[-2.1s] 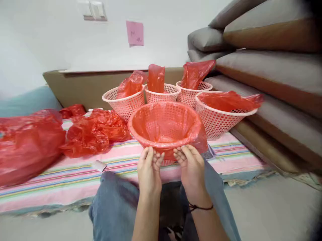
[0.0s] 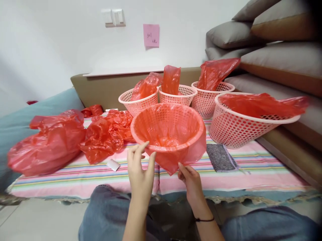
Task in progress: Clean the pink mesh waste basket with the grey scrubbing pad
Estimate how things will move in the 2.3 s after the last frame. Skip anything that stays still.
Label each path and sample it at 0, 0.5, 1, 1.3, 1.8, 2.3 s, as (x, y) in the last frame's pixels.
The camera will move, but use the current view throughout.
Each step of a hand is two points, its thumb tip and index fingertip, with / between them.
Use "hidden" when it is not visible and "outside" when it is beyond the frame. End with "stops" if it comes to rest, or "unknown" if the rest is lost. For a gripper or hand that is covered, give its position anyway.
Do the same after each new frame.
mesh basket with fitted red liner: (169, 135) (167, 134) (166, 133) (162, 133) stops
left hand: (155, 153)/(149, 143) (162, 155)/(167, 147) (160, 153)/(159, 148) (155, 158)/(156, 152) (154, 157)/(161, 152) (150, 151)/(129, 141)
right hand: (179, 162)/(180, 173) (206, 151)/(211, 147) (189, 145)/(181, 141) (201, 128)/(196, 122) (198, 129)/(191, 129) (211, 136)/(208, 128)

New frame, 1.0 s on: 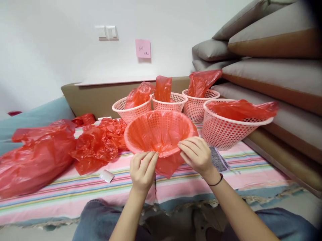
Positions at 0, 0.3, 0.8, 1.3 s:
left hand: (156, 160)/(155, 155) (151, 165)/(152, 159) (150, 164)/(157, 158) (146, 158)/(125, 150)
right hand: (183, 150)/(175, 147) (193, 133)/(188, 128) (190, 134)/(184, 134) (203, 140)/(200, 132)

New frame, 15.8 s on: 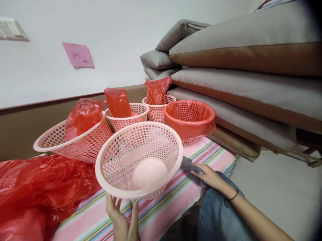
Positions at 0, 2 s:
pink mesh waste basket: (141, 162) (169, 218)
left hand: (134, 200)/(110, 189) outside

